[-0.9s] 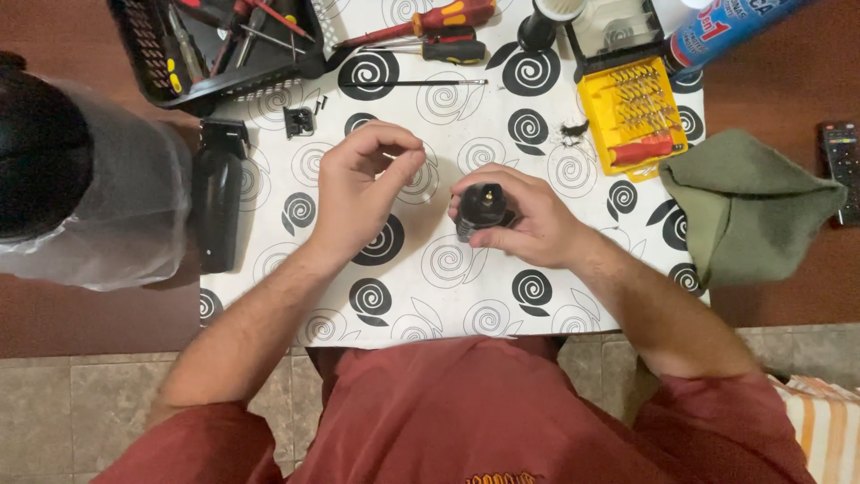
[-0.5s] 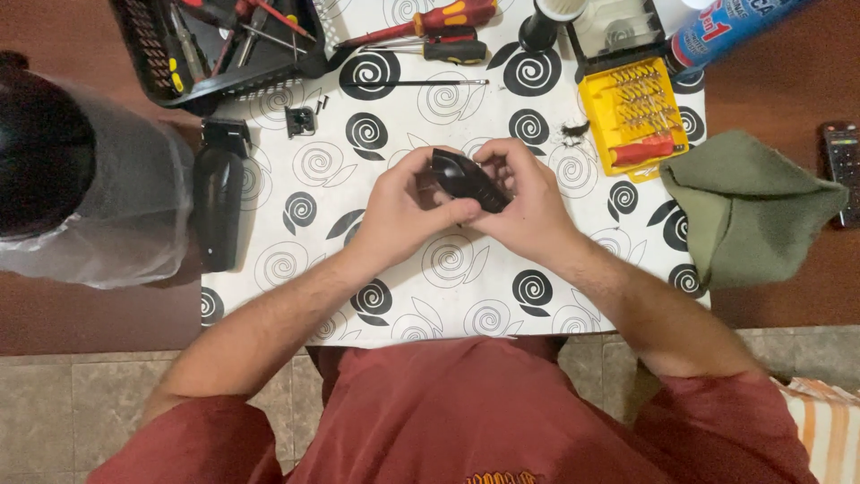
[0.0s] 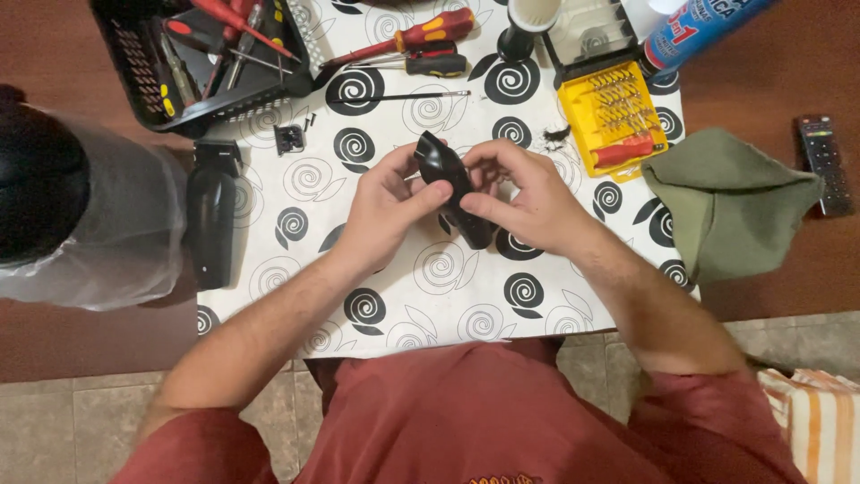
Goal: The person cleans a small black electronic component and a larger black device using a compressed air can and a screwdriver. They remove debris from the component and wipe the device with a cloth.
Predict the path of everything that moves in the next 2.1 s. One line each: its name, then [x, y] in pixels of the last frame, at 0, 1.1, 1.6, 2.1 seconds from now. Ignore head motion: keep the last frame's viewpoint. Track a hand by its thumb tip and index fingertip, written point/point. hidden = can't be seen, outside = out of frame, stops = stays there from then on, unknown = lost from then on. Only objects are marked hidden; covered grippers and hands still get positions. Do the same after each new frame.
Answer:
black hair trimmer body: [453, 188] [375, 178] [425, 139] hidden
olive green cloth: [726, 202] [510, 106] [547, 232] [491, 197]
left hand: [454, 184]/[448, 145] [364, 171]/[363, 140] [400, 126]/[418, 86] [455, 184]/[460, 130]
right hand: [461, 200]/[464, 164] [545, 79]/[513, 51] [533, 184]/[561, 131] [522, 125]/[471, 117]

